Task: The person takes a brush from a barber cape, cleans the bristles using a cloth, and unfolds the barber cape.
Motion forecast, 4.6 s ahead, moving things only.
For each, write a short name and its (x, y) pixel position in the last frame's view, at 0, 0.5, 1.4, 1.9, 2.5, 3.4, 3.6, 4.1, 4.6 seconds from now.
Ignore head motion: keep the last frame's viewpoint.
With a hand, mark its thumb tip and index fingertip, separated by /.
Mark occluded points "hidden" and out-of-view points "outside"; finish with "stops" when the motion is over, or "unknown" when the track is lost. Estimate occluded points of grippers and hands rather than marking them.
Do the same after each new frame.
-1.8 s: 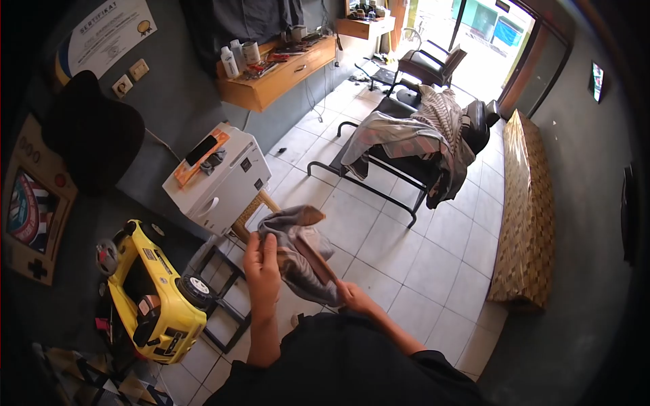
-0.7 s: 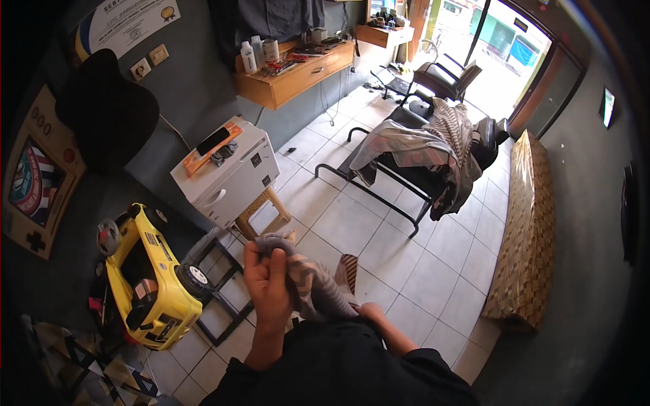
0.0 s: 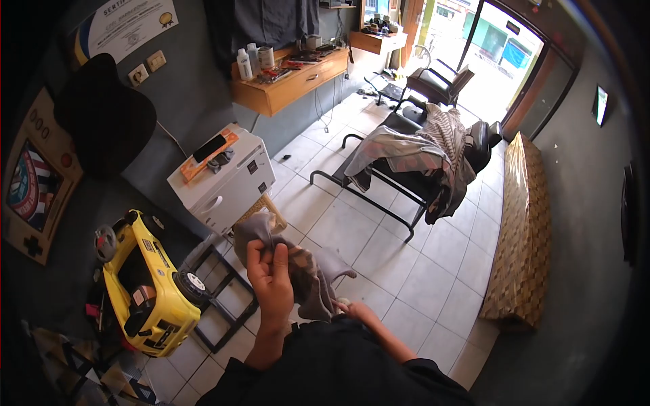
wooden bristle brush: (339, 304) (353, 240) (329, 242) (346, 291) (331, 294) (343, 302) (347, 281) (321, 277) (355, 248)
small gray patterned cloth: (303, 269) (323, 267) (302, 243) (311, 259) (309, 254) (322, 269) (324, 274) (321, 272) (335, 271)
left hand: (279, 246)/(274, 241) (307, 243)/(306, 239) (292, 238)/(281, 226) (261, 236)/(248, 226) (281, 241)/(263, 226) (284, 232)/(275, 223) (290, 234)/(285, 224) (297, 248)/(304, 230) (303, 245)/(313, 230)
right hand: (338, 306)/(345, 309) (367, 265)/(359, 289) (347, 277)/(342, 293) (357, 300)/(365, 308) (335, 301)/(341, 305) (344, 307)/(350, 311) (358, 296)/(362, 303) (334, 290)/(336, 297) (370, 276)/(362, 284)

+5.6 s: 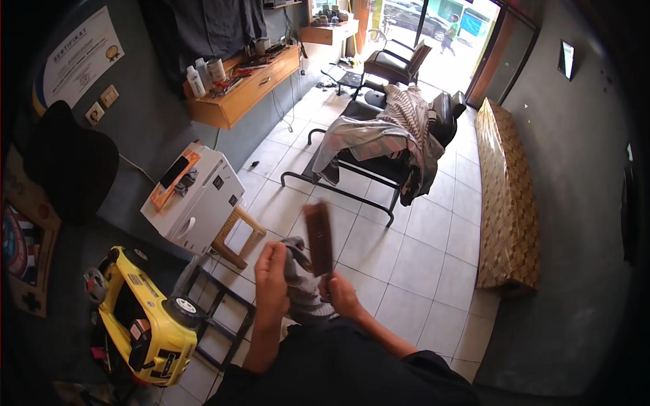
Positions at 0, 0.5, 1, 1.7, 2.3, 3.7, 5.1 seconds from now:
wooden bristle brush: (321, 246) (339, 289) (299, 293) (354, 239) (327, 271) (313, 295) (314, 244)
small gray patterned cloth: (303, 284) (305, 284) (305, 273) (288, 278) (302, 296) (277, 282) (285, 276)
left hand: (280, 244)/(289, 251) (275, 250)/(283, 256) (282, 248)/(289, 254) (261, 247)/(273, 249) (288, 261)/(294, 268) (228, 255)/(236, 246) (261, 242)/(271, 238)
right hand: (331, 279)/(323, 284) (339, 296)/(345, 302) (319, 298)/(319, 290) (347, 271)/(339, 284) (334, 282)/(342, 291) (326, 301)/(337, 306) (333, 267)/(335, 290)

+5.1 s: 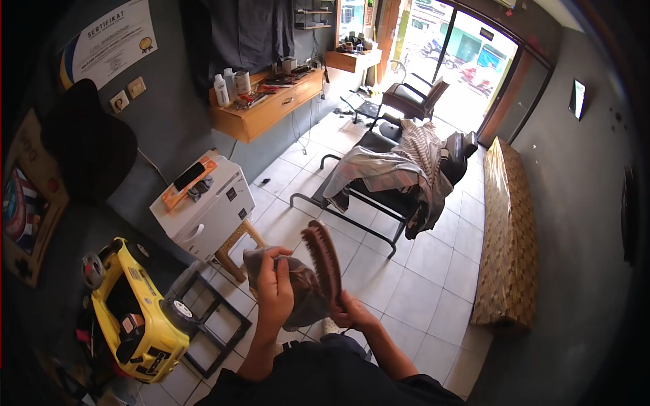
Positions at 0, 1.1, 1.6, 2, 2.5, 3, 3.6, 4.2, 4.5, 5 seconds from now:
wooden bristle brush: (326, 266) (324, 323) (348, 254) (344, 264) (337, 267) (372, 262) (399, 255) (398, 259) (383, 256) (378, 253)
small gray patterned cloth: (301, 292) (294, 290) (304, 280) (317, 314) (323, 314) (323, 298) (330, 302) (321, 303) (324, 303) (326, 311)
left hand: (282, 258)/(292, 256) (262, 261)/(275, 258) (327, 285)/(330, 280) (320, 292)/(322, 287) (324, 299)/(325, 284) (329, 339)/(326, 343) (315, 316)/(318, 284) (305, 290)/(306, 281) (325, 300)/(327, 283) (315, 288)/(328, 285)
right hand: (342, 290)/(341, 311) (334, 327)/(344, 332) (332, 304)/(335, 288) (325, 308)/(341, 308) (331, 304)/(335, 307) (337, 302)/(338, 289) (356, 289)/(370, 286) (346, 301)/(361, 298) (335, 303)/(348, 300) (345, 295)/(350, 290)

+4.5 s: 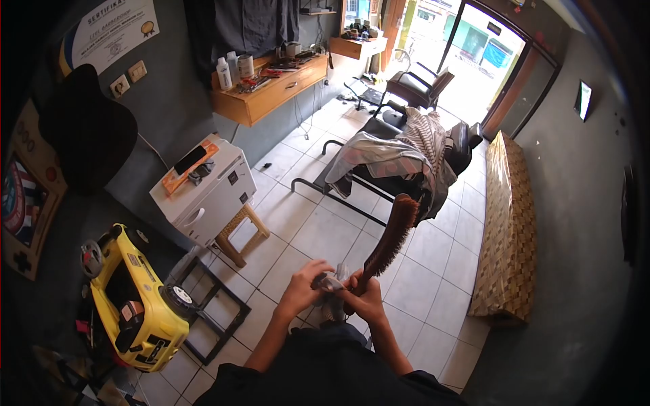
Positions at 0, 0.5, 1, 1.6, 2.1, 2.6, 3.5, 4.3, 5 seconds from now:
wooden bristle brush: (390, 242) (384, 239) (326, 312) (310, 279) (321, 267) (326, 283) (331, 305) (324, 307) (328, 311)
small gray patterned cloth: (329, 288) (331, 297) (317, 292) (308, 299) (317, 298) (318, 297) (298, 289) (287, 296) (290, 296)
left hand: (329, 286)/(332, 268) (320, 273)/(334, 270) (293, 257)/(297, 248) (305, 264)/(307, 256) (305, 264)/(305, 260) (294, 271)/(295, 268) (250, 267)/(254, 281) (221, 271)/(235, 287) (230, 281)/(246, 297)
right hand: (340, 289)/(354, 285) (350, 281)/(355, 276) (333, 318)/(338, 319) (327, 292)/(322, 309) (344, 283)/(342, 296) (337, 314)/(344, 316) (342, 309)/(352, 312) (337, 316)/(346, 317) (326, 315)/(336, 316)

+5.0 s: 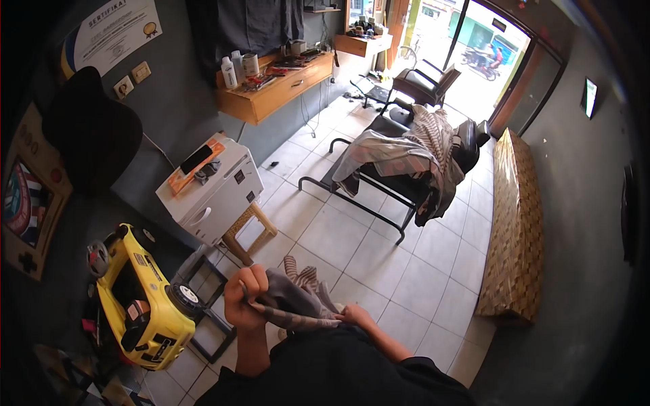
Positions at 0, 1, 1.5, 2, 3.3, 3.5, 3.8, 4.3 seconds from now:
wooden bristle brush: (334, 311) (342, 312) (319, 289) (331, 287) hidden hidden (326, 263) hidden
small gray patterned cloth: (296, 298) (314, 300) (319, 300) (326, 302) (329, 309) (331, 317) (338, 297) (316, 311)
left hand: (234, 284)/(251, 299) (281, 270)/(288, 266) (313, 270)/(317, 267) (328, 282)/(328, 276) (323, 288)/(323, 285) (324, 295)/(322, 292) (338, 291)/(341, 285) (275, 272)/(274, 263)
right hand: (333, 315)/(342, 316) (348, 317)/(358, 321) (331, 293)/(326, 310) (342, 290)/(342, 299) (328, 317)/(336, 320) (348, 318)/(355, 320) (350, 280)/(346, 296) (357, 318)/(366, 318)

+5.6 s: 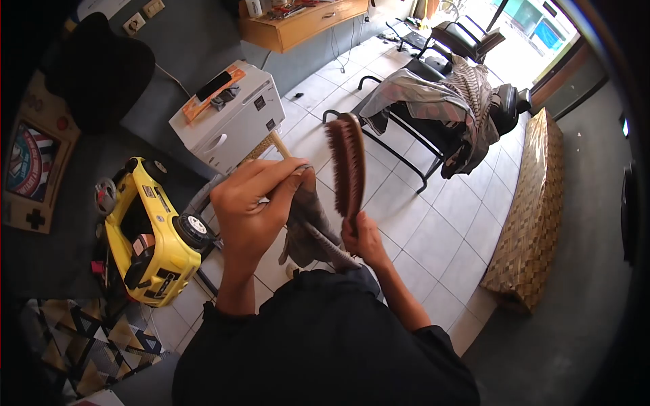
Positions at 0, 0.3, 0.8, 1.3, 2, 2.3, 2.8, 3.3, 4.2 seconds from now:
wooden bristle brush: (350, 175) (325, 242) (367, 164) (352, 243) (341, 250) (350, 218) (360, 171) (391, 159) (350, 157)
small gray patterned cloth: (311, 227) (285, 222) (319, 198) (290, 203) (282, 213) (288, 217) (311, 243) (312, 233) (308, 232)
left hand: (299, 171)/(299, 160) (258, 149)/(254, 142) (269, 139)/(270, 130) (214, 146)/(211, 130) (229, 149)/(215, 114) (263, 168)/(254, 137) (307, 219)/(304, 208) (294, 229)/(292, 222) (280, 217)/(279, 205)
right hand: (354, 215)/(347, 234) (341, 253)/(348, 258) (365, 208)/(353, 226) (365, 253)/(373, 261) (348, 261)/(352, 264) (354, 243)/(363, 253) (319, 226)/(327, 210) (346, 202)/(350, 211) (365, 212)/(369, 205)

